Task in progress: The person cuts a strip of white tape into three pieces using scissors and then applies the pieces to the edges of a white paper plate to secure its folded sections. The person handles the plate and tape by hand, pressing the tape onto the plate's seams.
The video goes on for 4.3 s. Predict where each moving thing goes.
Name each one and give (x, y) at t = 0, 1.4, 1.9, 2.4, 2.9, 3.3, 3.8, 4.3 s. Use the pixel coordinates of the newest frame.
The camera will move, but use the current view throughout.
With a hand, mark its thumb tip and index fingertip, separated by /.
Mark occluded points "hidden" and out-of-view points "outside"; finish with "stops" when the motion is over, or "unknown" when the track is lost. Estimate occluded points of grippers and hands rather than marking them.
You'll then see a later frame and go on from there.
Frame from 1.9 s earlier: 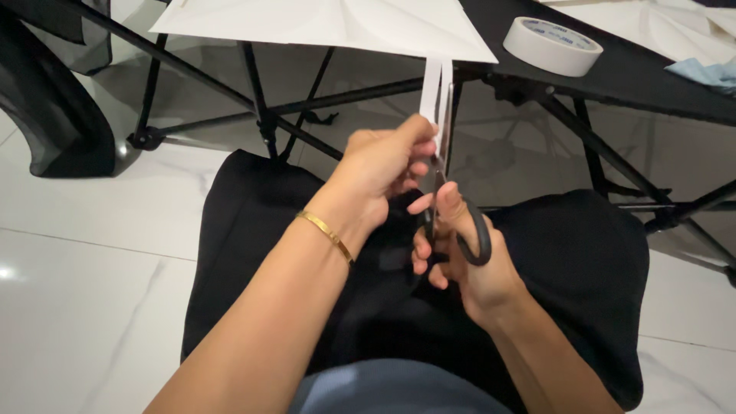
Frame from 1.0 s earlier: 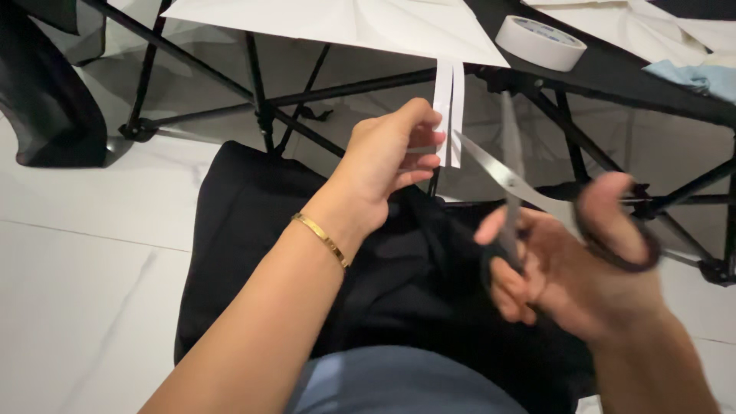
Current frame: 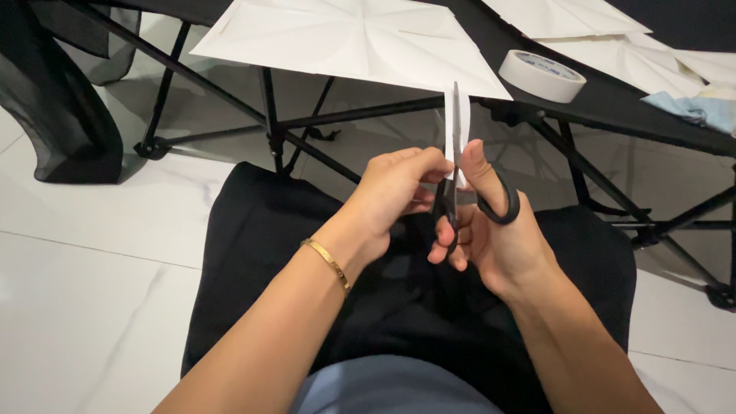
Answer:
black-handled scissors: (453, 182) (460, 184) (458, 178) (455, 166) (458, 190) (537, 125) (406, 50) (407, 42)
white tape strip: (454, 138) (461, 135) (456, 129) (448, 128) (437, 85) (395, 124) (361, 120) (361, 120)
left hand: (444, 160)/(451, 175) (449, 164)/(455, 178) (448, 156)/(450, 164) (439, 117)/(445, 129) (399, 50)/(416, 64) (364, 116)/(371, 141) (312, 134)/(332, 154) (282, 156)/(310, 166)
right hand: (487, 144)/(436, 199) (459, 170)/(445, 203) (454, 171)/(443, 207) (493, 133)/(431, 194) (519, 182)/(429, 216) (500, 155)/(511, 142) (440, 95)/(428, 51) (395, 89)/(422, 41)

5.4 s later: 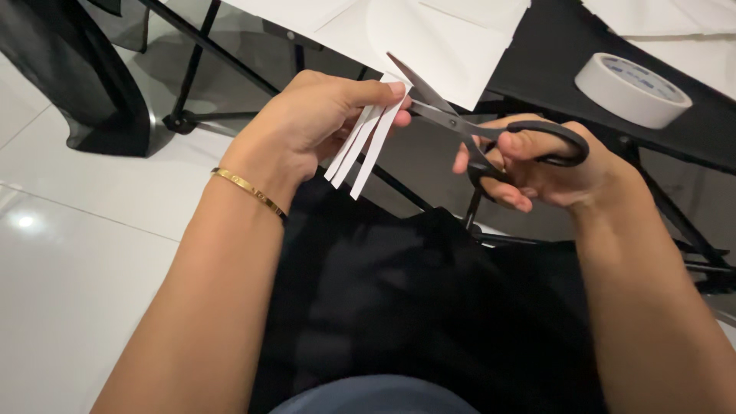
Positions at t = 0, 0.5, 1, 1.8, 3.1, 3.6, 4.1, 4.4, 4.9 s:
black-handled scissors: (471, 129) (452, 113) (453, 121) (563, 161) (601, 80) stops
white square embossed plate: (403, 29) (403, 29) (403, 29) (403, 29) (403, 29) (403, 29) (403, 29) (423, 33) (373, 52)
white tape strip: (368, 132) (362, 134) (361, 135) (367, 182) (424, 164) (418, 203) (299, 75) (307, 63) (251, 98)
narrow white tape piece: hidden hidden hidden hidden hidden (476, 218) (510, 164) (532, 130) (571, 68)
left hand: (399, 88)/(402, 103) (396, 90)/(401, 100) (394, 89)/(400, 95) (396, 136)/(406, 146) (434, 120)/(451, 127) (448, 158)/(450, 178) (331, 59)/(320, 59) (348, 17)/(317, 24) (292, 79)/(248, 61)
right hand: (507, 139)/(464, 171) (493, 108)/(457, 151) (480, 124)/(455, 153) (571, 187)/(540, 186) (480, 137)/(472, 136) (480, 163)/(470, 181) (584, 76)/outside (474, 67)/outside (487, 67)/(620, 50)

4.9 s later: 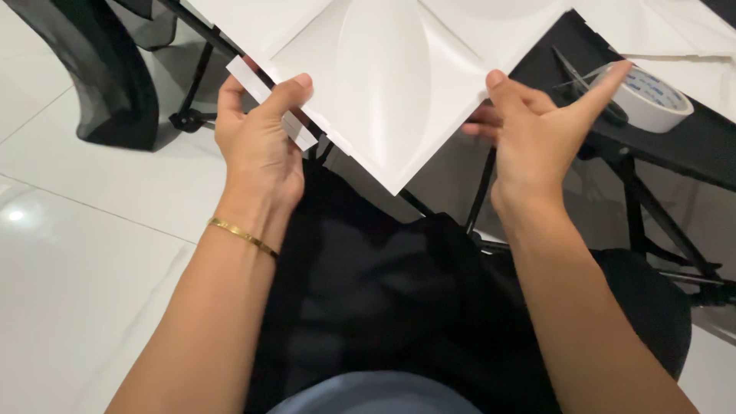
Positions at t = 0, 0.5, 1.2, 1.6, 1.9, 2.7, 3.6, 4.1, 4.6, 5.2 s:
white square embossed plate: (391, 58) (395, 60) (437, 96) (437, 69) (442, 61) (439, 74) (449, 50) (458, 57) stops
white tape strip: (267, 99) (227, 59) (249, 74) (259, 5) (252, 35) (236, 102) hidden hidden hidden hidden
narrow white tape piece: (581, 78) (646, 41) (553, 33) (513, 30) (516, 28) (524, 22) outside (486, 4) (488, 10) (483, 6)
left hand: (305, 82)/(262, 63) (262, 42)/(220, 9) (288, 85)/(261, 47) (302, 30)/(287, 8) (336, 23)/outside (293, 115)/(243, 90) outside (428, 57)/(408, 24) (424, 66)/(435, 2) (419, 77)/(412, 30)
right hand: (498, 75)/(630, 62) (479, 90)/(662, 69) (530, 129)/(636, 9) (471, 107)/outside (496, 85)/outside (552, 30)/(559, 2) outside/(584, 4) outside/(612, 3) outside outside/(635, 6)

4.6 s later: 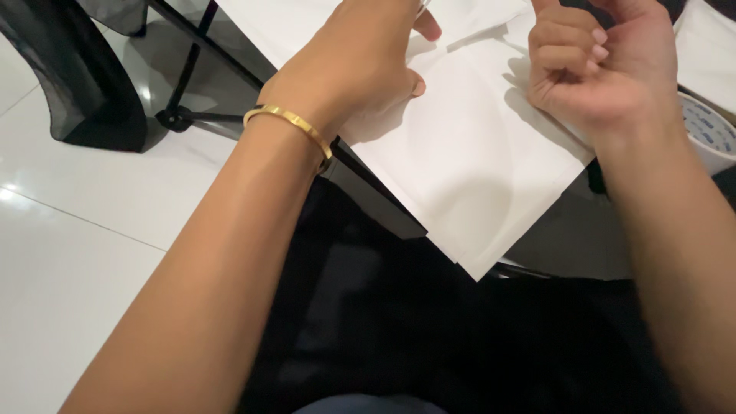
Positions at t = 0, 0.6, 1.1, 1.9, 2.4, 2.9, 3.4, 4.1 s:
narrow white tape piece: (483, 28) (476, 24) (464, 43) (464, 29) (474, 16) (466, 29) (464, 32) (433, 48)
left hand: (416, 83)/(428, 18) (411, 94)/(404, 46) (427, 108)/(424, 39) (415, 114)/outside (401, 117)/(421, 7) (397, 120)/(420, 16) (404, 118)/(422, 13) (408, 112)/(423, 1)
right hand: outside outside/(633, 30) (647, 13)/(673, 66) (583, 1)/outside (539, 9)/outside (515, 36)/(493, 12) (489, 69)/(491, 23) (470, 65)/(518, 7)

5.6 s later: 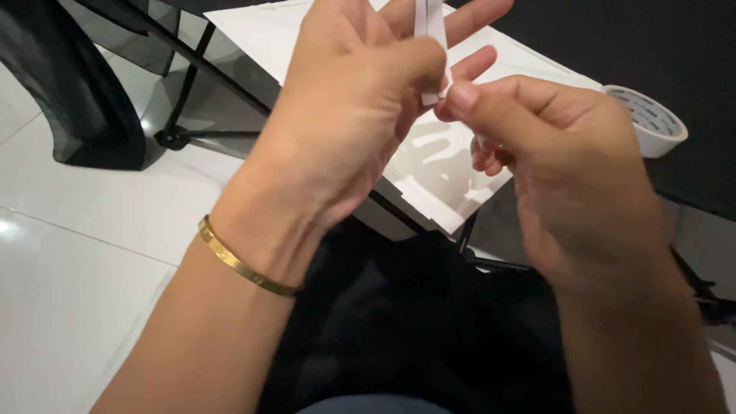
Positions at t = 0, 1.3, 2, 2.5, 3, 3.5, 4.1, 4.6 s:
white square embossed plate: (431, 121) (431, 121) (403, 50) (393, 28) (392, 30) (394, 42) (403, 51) (403, 55)
white tape strip: (429, 52) (342, 150) (285, 104) (255, 80) (228, 58) (202, 37) (221, 66) (223, 74)
narrow white tape piece: (442, 55) (455, 62) hidden hidden hidden (674, 5) (674, 35) (694, 42)
left hand: (432, 65)/outside (334, 212)/(380, 103) (363, 104)/(283, 76) outside outside (244, 51)/(222, 5) (254, 71)/(237, 41) (253, 77)/(241, 53)
right hand: (476, 96)/(453, 120) (544, 14)/(556, 53) (542, 66)/outside (544, 49)/outside (549, 66)/outside (544, 108)/(628, 28) (553, 129)/(639, 52) (593, 127)/(676, 53)

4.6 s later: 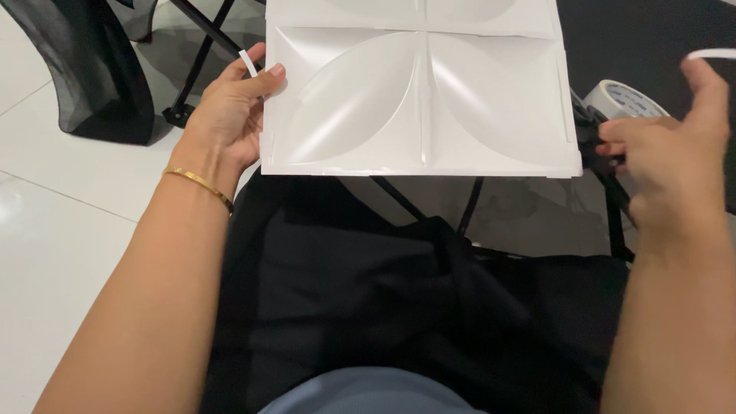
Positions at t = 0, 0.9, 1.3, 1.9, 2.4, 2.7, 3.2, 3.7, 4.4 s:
white square embossed plate: (422, 55) (424, 66) (442, 68) (441, 73) (441, 75) (446, 72) (447, 69) (478, 72) (478, 72)
white tape strip: (250, 66) (239, 62) (237, 42) (249, 46) (247, 63) (260, 67) (313, 53) (396, 31) (430, 65)
narrow white tape piece: hidden (425, 28) (447, 19) hidden hidden hidden hidden hidden hidden
narrow white tape piece: (713, 53) (709, 46) (712, 60) (709, 69) (703, 24) (575, 36) (557, 39) (532, 44) (516, 55)
left hand: (278, 69)/(267, 47) (268, 71)/(263, 34) (265, 56)/(264, 13) (258, 57)/(267, 26) (271, 75)/(260, 41) (282, 64)/(264, 35) (291, 33)/(280, 24) (447, 48)/(434, 27) (506, 83)/(450, 27)
right hand: (608, 134)/(694, 64) (596, 121)/(686, 68) (605, 120)/(707, 80) (604, 129)/(695, 86) (592, 116)/(683, 48) (577, 83)/(577, 61) (567, 49)/(557, 52) (528, 113)/(520, 73) (511, 145)/(500, 113)

